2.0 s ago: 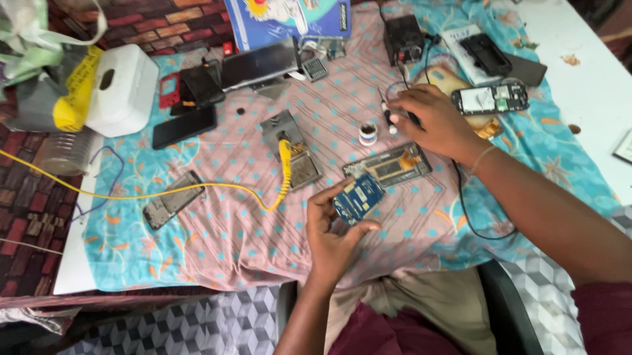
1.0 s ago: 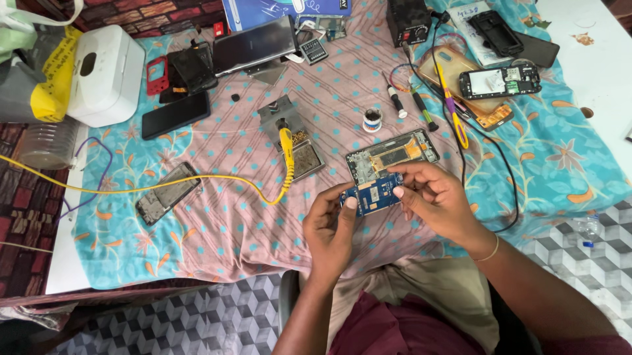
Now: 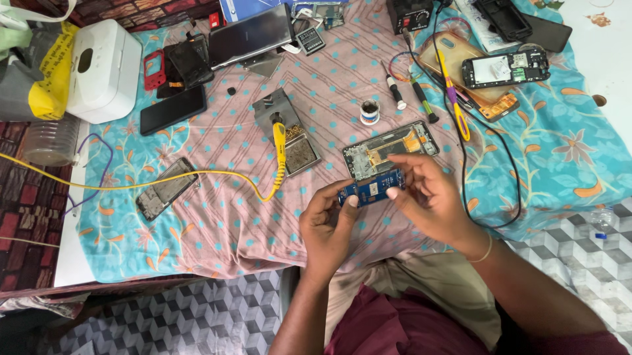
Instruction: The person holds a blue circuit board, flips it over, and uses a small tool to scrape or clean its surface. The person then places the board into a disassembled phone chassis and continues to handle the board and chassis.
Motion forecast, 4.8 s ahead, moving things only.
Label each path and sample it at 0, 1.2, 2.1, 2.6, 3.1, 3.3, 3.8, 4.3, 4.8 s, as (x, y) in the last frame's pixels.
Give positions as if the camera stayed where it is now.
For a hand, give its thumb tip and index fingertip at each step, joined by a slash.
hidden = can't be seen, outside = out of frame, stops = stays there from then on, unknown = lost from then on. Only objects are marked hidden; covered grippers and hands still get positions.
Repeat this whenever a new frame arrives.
blue circuit board: (372, 188) (374, 189) (365, 182) (365, 182) (365, 181) (362, 180) (361, 179) (359, 178) (356, 177)
left hand: (355, 200)/(350, 182) (358, 202)/(353, 180) (348, 196)/(338, 177) (347, 195)/(337, 177) (347, 194)/(338, 177) (346, 194)/(336, 176) stops
right hand: (391, 194)/(391, 160) (368, 198)/(375, 167) (395, 184)/(392, 163) (390, 189)/(391, 166) (393, 185)/(391, 166) (396, 184)/(390, 166) (384, 190)/(385, 189) (386, 191)/(384, 177) (383, 184)/(388, 186)

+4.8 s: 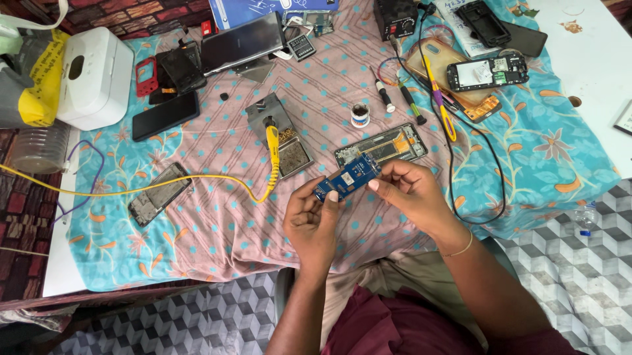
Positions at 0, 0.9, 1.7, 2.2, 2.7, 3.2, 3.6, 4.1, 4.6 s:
right hand: (374, 185)/(379, 187) (374, 185)/(372, 184) (375, 189)/(372, 178) (375, 187)/(373, 181) (375, 186)/(372, 180) (375, 182)/(373, 181) (379, 180)/(377, 174) stops

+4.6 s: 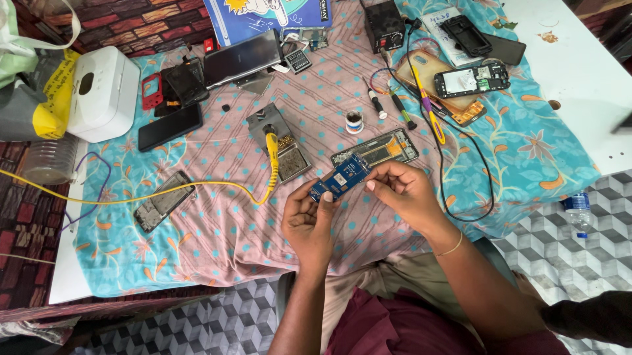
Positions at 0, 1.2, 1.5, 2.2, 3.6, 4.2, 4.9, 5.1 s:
blue circuit board: (340, 179) (334, 176) (337, 175) (349, 182) (410, 138) (375, 170) (373, 173) (370, 175)
left hand: (328, 194)/(317, 181) (323, 192)/(312, 180) (325, 191)/(312, 178) (337, 193)/(329, 173) (369, 208)/(342, 168) (400, 226)/(377, 181) (397, 219)/(376, 178) (393, 215)/(372, 176)
right hand: (371, 185)/(369, 180) (593, 207)/(617, 203) (584, 206)/(611, 193) (365, 204)/(361, 154) (442, 155)/(415, 129) (407, 170)/(385, 167) (399, 170)/(376, 168) (397, 174)/(377, 173)

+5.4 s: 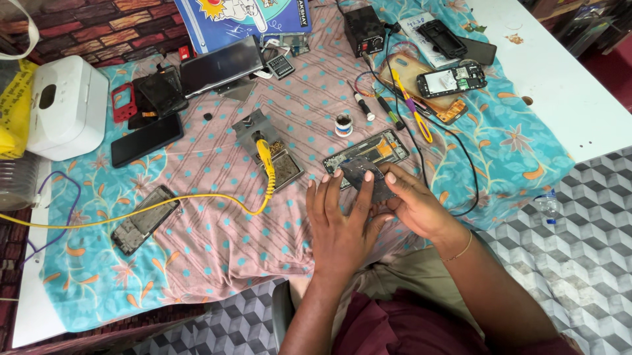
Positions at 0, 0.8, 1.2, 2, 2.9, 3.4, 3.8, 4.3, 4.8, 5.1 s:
blue circuit board: (365, 177) (365, 182) (365, 183) (366, 183) (366, 183) (366, 184) (366, 183) (367, 181) (367, 181) (373, 190)
left hand: (392, 214)/(371, 177) (391, 210)/(359, 175) (391, 211)/(357, 175) (392, 210)/(353, 174) (390, 210)/(357, 177) (391, 210)/(360, 179) (391, 211)/(357, 178) (391, 208)/(361, 177) (384, 207)/(332, 170) (377, 225)/(352, 160)

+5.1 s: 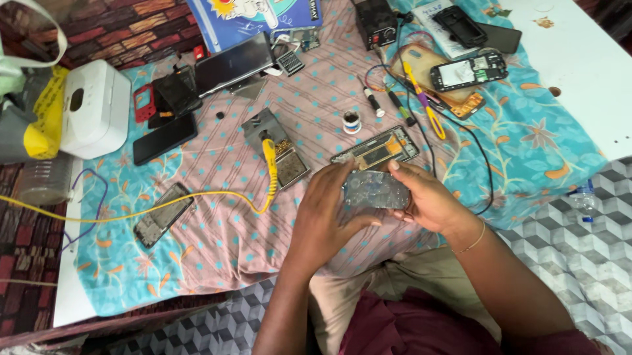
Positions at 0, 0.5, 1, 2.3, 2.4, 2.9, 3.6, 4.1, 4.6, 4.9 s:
blue circuit board: (375, 190) (358, 187) (347, 185) (350, 185) (350, 187) (347, 189) (339, 185) stops
black and green screwdriver: (398, 103) (398, 103) (398, 103) (422, 123) (420, 135) (444, 147) (398, 186) stops
left hand: (378, 226)/(351, 161) (362, 211)/(330, 173) (355, 202)/(328, 171) (356, 205)/(328, 173) (355, 206)/(328, 174) (354, 211)/(321, 178) (345, 205)/(316, 177) (346, 206)/(315, 180) (346, 209)/(318, 182) (346, 204)/(317, 174)
right hand: (395, 163)/(378, 181) (396, 162)/(385, 159) (422, 109)/(439, 76) (426, 131)/(428, 122) (427, 145)/(427, 131) (461, 147)/(461, 141) (408, 193)/(413, 181) (410, 188)/(416, 179) (400, 190)/(410, 181) (398, 188)/(404, 179)

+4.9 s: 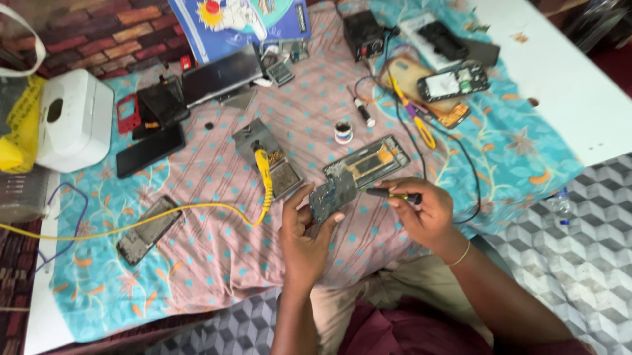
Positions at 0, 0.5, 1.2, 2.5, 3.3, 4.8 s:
black and green screwdriver: (391, 194) (394, 188) (398, 184) (395, 190) hidden (399, 176)
left hand: (340, 214)/(310, 185) (349, 216)/(317, 191) (352, 218)/(318, 192) (345, 222)/(315, 184) (350, 226)/(327, 190) (339, 215)/(310, 188)
right hand: (391, 197)/(397, 188) (400, 194)/(401, 183) (408, 186)/(418, 175) (416, 191)/(417, 184) (544, 271)/(523, 258) (406, 174)/(414, 163)

